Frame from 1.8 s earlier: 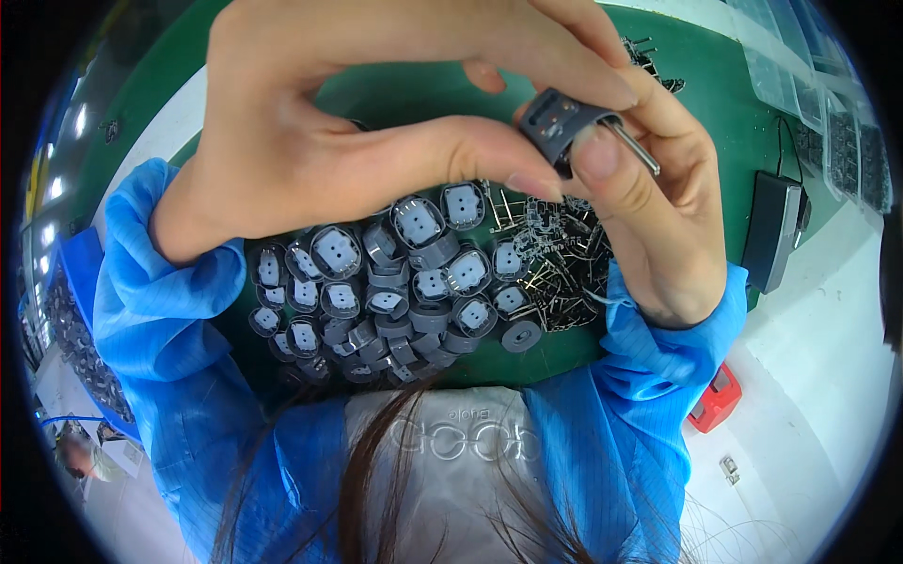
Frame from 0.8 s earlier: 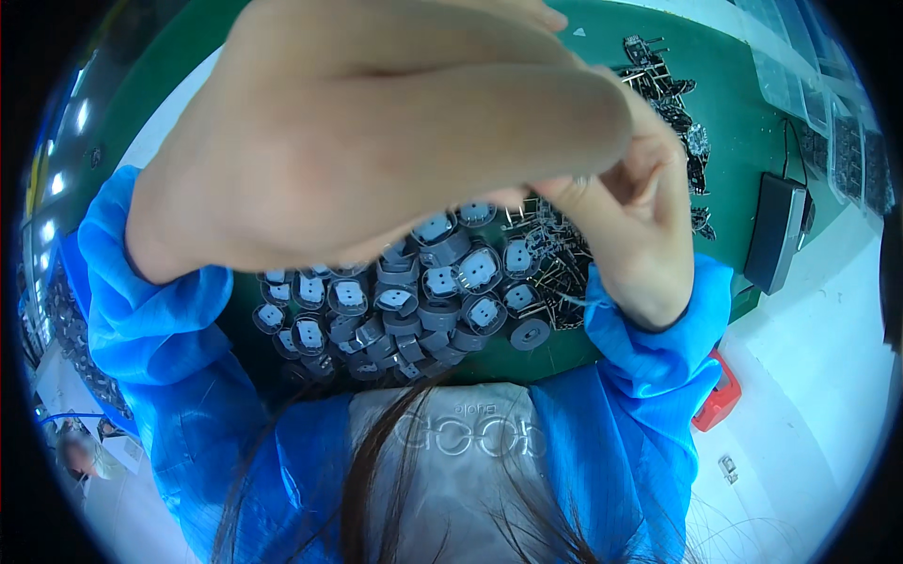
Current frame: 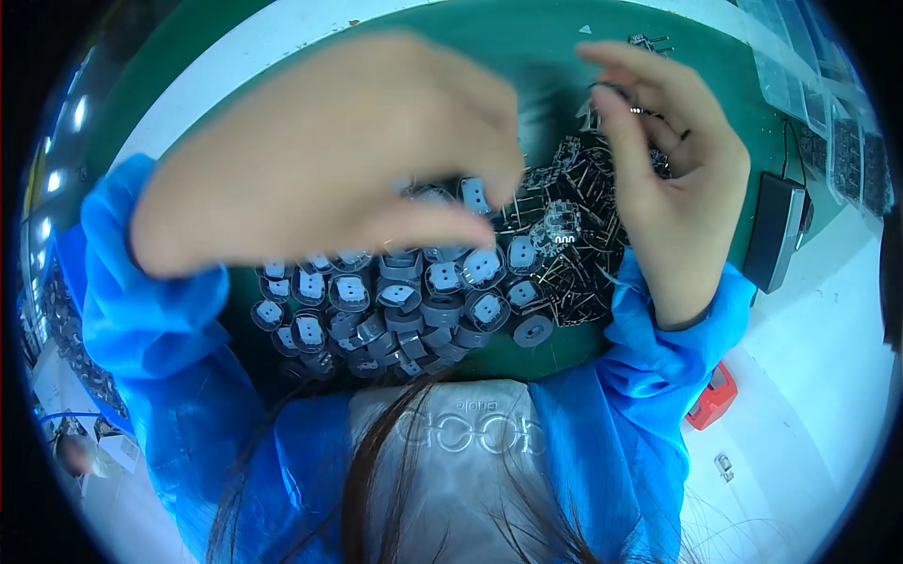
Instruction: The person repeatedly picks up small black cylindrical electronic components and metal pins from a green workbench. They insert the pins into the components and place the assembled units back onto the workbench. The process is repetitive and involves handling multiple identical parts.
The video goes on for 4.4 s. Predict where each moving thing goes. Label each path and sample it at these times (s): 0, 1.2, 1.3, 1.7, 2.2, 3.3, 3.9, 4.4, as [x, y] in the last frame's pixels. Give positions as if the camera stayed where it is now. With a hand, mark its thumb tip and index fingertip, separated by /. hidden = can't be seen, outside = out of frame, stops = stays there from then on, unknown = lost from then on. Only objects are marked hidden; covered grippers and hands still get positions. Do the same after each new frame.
gray round plug housing: hidden [510, 117] [516, 112] [523, 112] [513, 97] [518, 70] hidden hidden
black circuit board with two pins: [618, 102] [532, 121] [537, 118] [542, 118] [532, 100] [535, 95] hidden hidden
black circuit board with two pins: hidden hidden hidden hidden hidden hidden [493, 170] [523, 128]
gray round plug housing: hidden hidden hidden hidden hidden hidden [405, 166] [427, 145]
left hand: [461, 205]/[469, 165] [489, 150]/[516, 89] [488, 148]/[518, 86] [487, 145]/[515, 90] [488, 134]/[524, 92] [494, 80]/[534, 28] outside [405, 185]/[466, 136]
right hand: [602, 97]/[583, 62] [572, 107]/[579, 88] [571, 108]/[578, 89] [573, 109]/[581, 90] [562, 98]/[578, 65] [556, 84]/[561, 51] [500, 198]/[505, 149] [539, 135]/[542, 100]

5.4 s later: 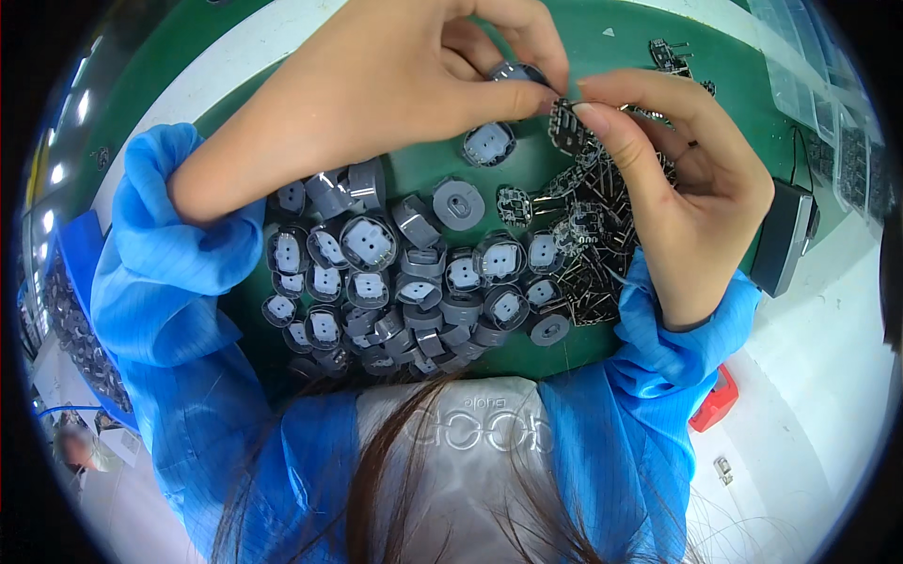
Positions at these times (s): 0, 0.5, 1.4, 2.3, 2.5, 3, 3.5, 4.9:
gray round plug housing: [519, 82] [552, 95] [560, 83] hidden hidden hidden outside outside
gray round plug housing: [488, 142] [488, 142] hidden [472, 128] [514, 100] [520, 107] [549, 113] hidden
black circuit board with two pins: hidden hidden hidden [617, 100] [595, 110] [562, 118] [563, 121] hidden
left hand: [524, 107]/[547, 76] [521, 142]/[563, 78] [517, 119]/[577, 75] [473, 160]/[527, 104] [483, 132]/[512, 76] [508, 138]/[531, 79] [528, 165]/[530, 101] unknown
right hand: [594, 115]/[599, 75] [607, 102]/[613, 70] [576, 99]/[567, 46] [600, 120]/[616, 79] [573, 137]/[589, 79] [583, 106]/[581, 80] [595, 112]/[609, 88] [578, 180]/[561, 144]

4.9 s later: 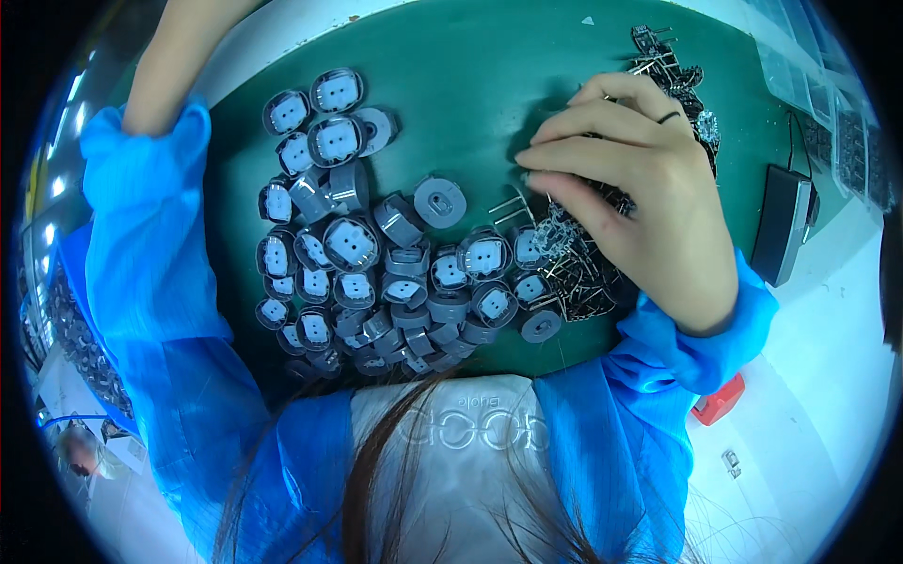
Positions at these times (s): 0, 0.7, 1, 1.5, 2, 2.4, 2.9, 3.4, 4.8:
gray round plug housing: [399, 219] [474, 149] [490, 130] [527, 91] [545, 102] [545, 99] [547, 106] [532, 107] [587, 85]
black circuit board with two pins: hidden [625, 70] [605, 100] [582, 105] [567, 123] [566, 110] [571, 118] [554, 116] [617, 98]
right hand: [564, 173]/[543, 137] [628, 88]/[584, 54] [618, 75]/[586, 52] [584, 104]/[583, 56] [591, 109]/[594, 73] [593, 101]/[614, 68] [603, 106]/[618, 74] [587, 100]/[596, 71] [601, 110]/[546, 49]

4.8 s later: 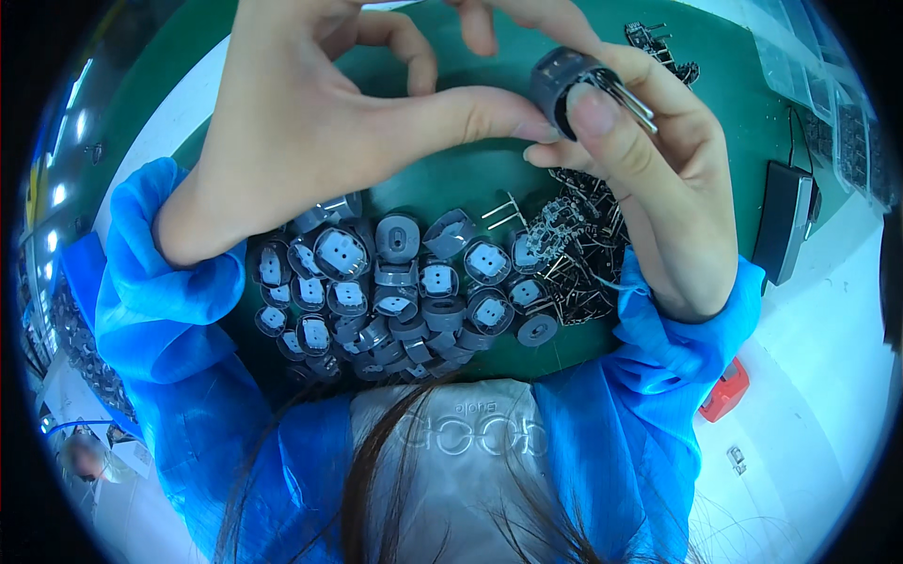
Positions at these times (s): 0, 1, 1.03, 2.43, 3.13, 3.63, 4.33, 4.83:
gray round plug housing: [567, 87] [538, 109] [540, 115] [545, 104] [567, 143] [540, 161] [585, 84] [553, 82]
black circuit board with two pins: [600, 99] [584, 123] [591, 132] [569, 110] hidden hidden [569, 91] [564, 102]
left hand: [503, 129]/[553, 46] [488, 171]/[552, 90] [484, 175]/[548, 95] [444, 195]/[491, 49] [507, 188]/[494, 83] [503, 190]/[492, 108] [458, 156]/[506, 70] [476, 172]/[534, 18]
right hand: [580, 113]/[526, 51] [563, 129]/[508, 44] [557, 131]/[508, 45] [549, 174]/[662, 63] [555, 167]/[615, 112] [544, 165]/[569, 130] [596, 154]/[641, 63] [592, 147]/[581, 41]

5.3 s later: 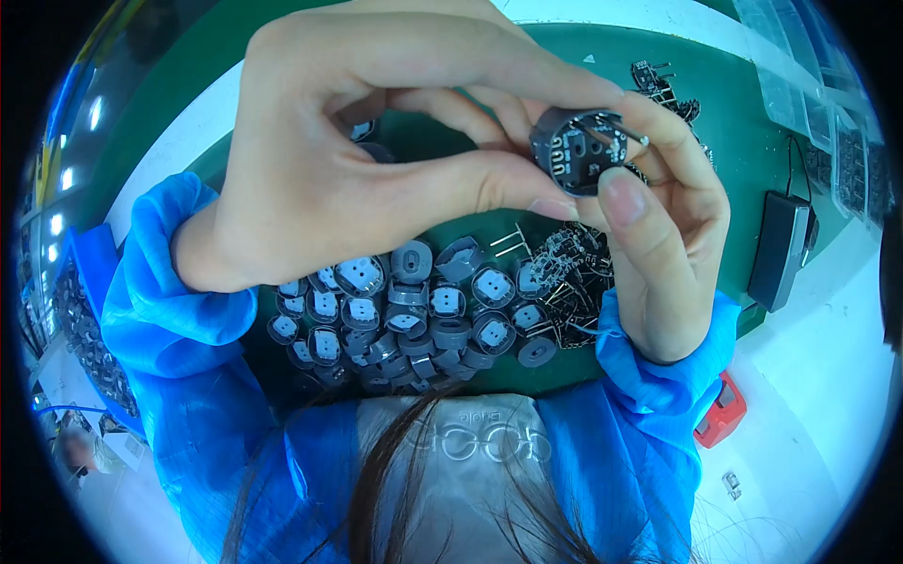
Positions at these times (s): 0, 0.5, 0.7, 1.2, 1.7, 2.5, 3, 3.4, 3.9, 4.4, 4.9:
gray round plug housing: [576, 147] [561, 167] [561, 168] hidden hidden [175, 70] hidden hidden hidden hidden hidden
gray round plug housing: hidden hidden hidden hidden hidden [411, 11] outside outside [638, 102] [623, 101] [618, 98]
black circuit board with two pins: hidden hidden hidden hidden [647, 68] [580, 70] [601, 79] [635, 99] [666, 119] [639, 118] [632, 115]
left hand: [508, 207]/[571, 88] [537, 228]/[579, 130] [535, 231]/[578, 132] [489, 192]/[560, 143] [246, 51]/[226, 9] [371, 338]/[467, 112] [451, 13]/outside [594, 35]/[615, 14] [590, 125]/[636, 61] [572, 132]/[607, 72] [563, 123]/[594, 71]
right hand: [608, 192]/[569, 94] [580, 173]/[533, 123] [581, 171]/[525, 125] [532, 184]/[522, 129] [658, 58]/[667, 51] [584, 55]/[587, 45] [609, 64]/[619, 47] [650, 93]/[669, 48] [680, 111]/[700, 78] [665, 111]/[685, 83] [658, 106]/[679, 82]

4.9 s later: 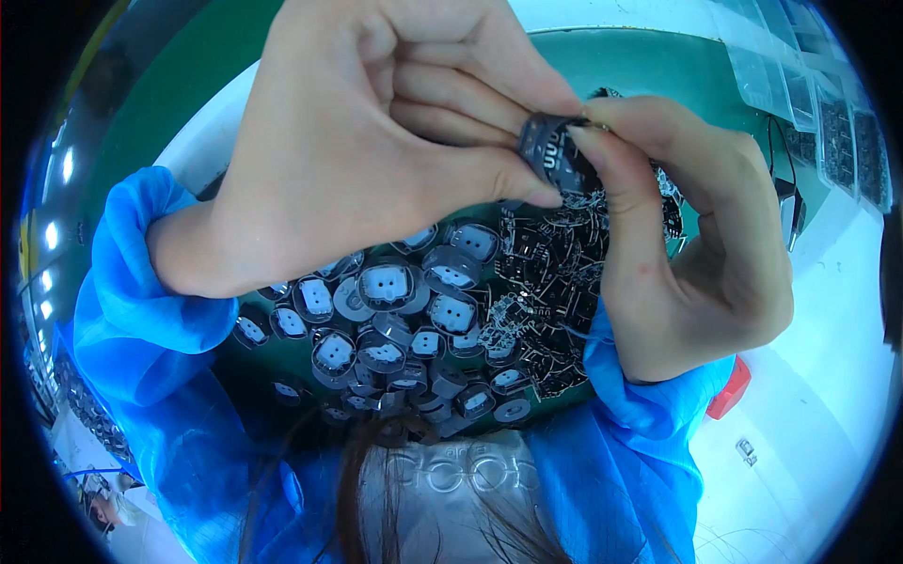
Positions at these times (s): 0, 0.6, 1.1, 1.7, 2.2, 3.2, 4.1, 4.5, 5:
gray round plug housing: [546, 147] [571, 149] [544, 154] hidden hidden [207, 42] [207, 42] [207, 42] hidden
black circuit board with two pins: [570, 158] [586, 153] [561, 192] hidden hidden hidden hidden hidden hidden
gray round plug housing: hidden hidden hidden [418, 119] [444, 120] [537, 147] [539, 136] [529, 98] hidden
black circuit board with two pins: hidden hidden hidden [605, 103] [622, 102] [566, 158] [557, 140] [551, 134] hidden
left hand: [487, 176]/[516, 105] [505, 192]/[548, 116] [486, 181]/[530, 125] outside [411, 129]/[486, 92] [494, 193]/[525, 98] [492, 218]/[518, 132] [442, 62]/[457, 22] outside
right hand: [606, 134]/[631, 108] [616, 152]/[625, 123] [566, 167]/[584, 82] [608, 100]/[607, 44] [619, 112]/[600, 70] [595, 147]/[613, 113] [574, 138]/[591, 72] [552, 142]/[556, 64] [549, 214]/[553, 183]

